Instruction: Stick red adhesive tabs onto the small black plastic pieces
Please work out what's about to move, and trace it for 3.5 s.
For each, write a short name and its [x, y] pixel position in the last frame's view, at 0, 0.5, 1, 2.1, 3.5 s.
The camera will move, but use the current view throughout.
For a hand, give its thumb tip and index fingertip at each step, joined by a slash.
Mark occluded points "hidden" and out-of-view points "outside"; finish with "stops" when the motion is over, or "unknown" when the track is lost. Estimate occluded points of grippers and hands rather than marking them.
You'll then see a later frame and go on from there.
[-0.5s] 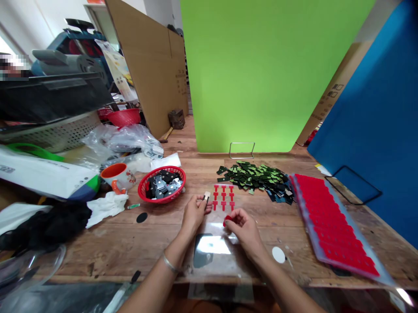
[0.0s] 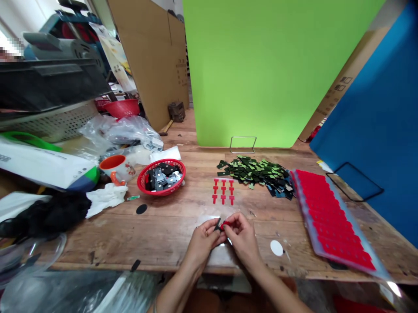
left hand: [226, 232]/[222, 221] [226, 233]/[223, 222] [226, 233]/[224, 222] [225, 226]/[225, 224] [228, 229]/[228, 227]
right hand: [225, 225]/[228, 224] [225, 224]/[227, 224] [225, 224]/[226, 224] [230, 222]/[228, 224] [229, 216]/[229, 229]

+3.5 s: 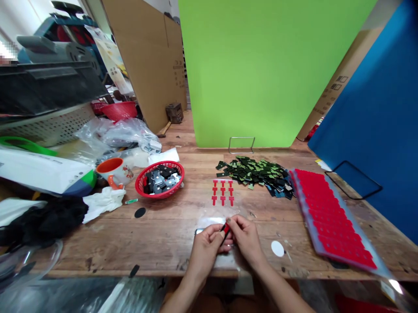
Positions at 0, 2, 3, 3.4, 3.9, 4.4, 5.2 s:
small black plastic piece: hidden hidden [239, 217] [231, 228] [230, 222] [218, 231] [222, 195]
right hand: [229, 218]/[230, 231] [242, 198]/[238, 199] [246, 203]/[243, 200] [237, 221]/[236, 217] [240, 222]/[240, 217] [236, 202]/[232, 200] [234, 199]/[230, 202]

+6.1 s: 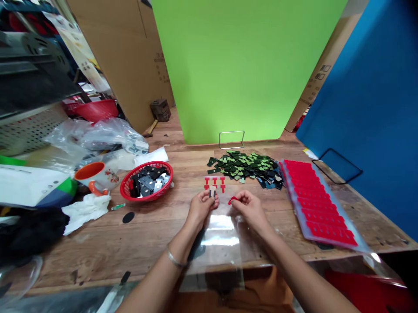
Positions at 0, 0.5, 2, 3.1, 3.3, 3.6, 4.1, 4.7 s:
small black plastic piece: [212, 193] [220, 222] [221, 223] [222, 225] [222, 223] [222, 223] [220, 228] hidden
red T-shaped adhesive tab: [232, 200] [225, 220] [224, 221] [223, 221] [223, 218] [222, 217] hidden hidden
left hand: [217, 198]/[215, 194] [227, 230]/[222, 219] [226, 224]/[224, 219] [226, 225]/[226, 218] [225, 223]/[226, 216] [224, 223]/[224, 216] [225, 226]/[226, 224] [181, 197]/[182, 191]
right hand: [232, 200]/[236, 201] [226, 222]/[229, 220] [224, 223]/[226, 222] [228, 218]/[227, 220] [228, 218]/[227, 215] [225, 214]/[229, 207] [220, 215]/[224, 225] [234, 187]/[232, 191]

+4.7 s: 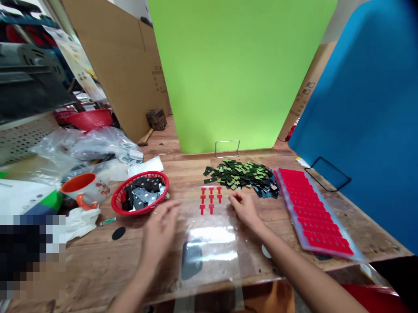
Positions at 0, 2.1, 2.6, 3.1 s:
right hand: [232, 197]/[230, 201] [230, 186]/[226, 190] [234, 191]/[233, 192] [210, 191]/[211, 184]

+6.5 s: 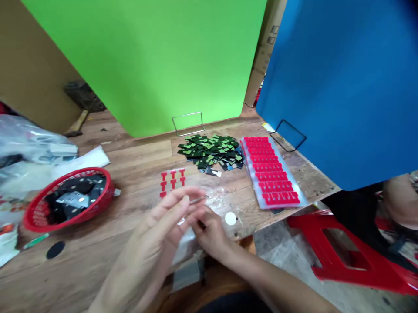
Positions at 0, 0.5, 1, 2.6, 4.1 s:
small black plastic piece: hidden [182, 213] [159, 220] [146, 199] [168, 217]
red T-shaped adhesive tab: [174, 199] [174, 199] [174, 199] [174, 199] [182, 214]
left hand: [183, 201]/[192, 192] [187, 222]/[187, 212] [166, 222]/[169, 218] [154, 194]/[155, 198] [178, 221]/[175, 214]
right hand: [199, 221]/[188, 219] [198, 216]/[194, 218] [171, 225]/[174, 222] [175, 193]/[172, 195] [179, 214]/[184, 212]

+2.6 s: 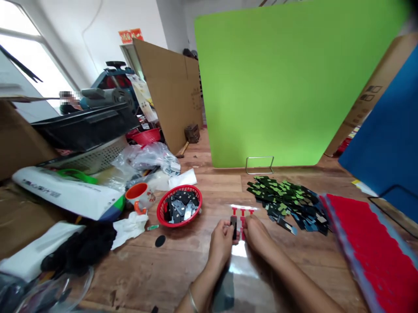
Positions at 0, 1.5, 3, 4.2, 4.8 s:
small black plastic piece: [233, 227] [253, 257] [253, 261] [257, 263] [255, 263]
red T-shaped adhesive tab: [242, 235] [259, 258] [258, 261] [259, 260] [258, 257]
left hand: [236, 224]/[233, 227] [260, 266]/[252, 254] [259, 269]/[254, 258] [264, 270]/[258, 262] [261, 270]/[256, 261]
right hand: [247, 229]/[244, 230] [260, 258]/[264, 258] [257, 262]/[261, 262] [263, 256]/[265, 261] [259, 258]/[262, 254]

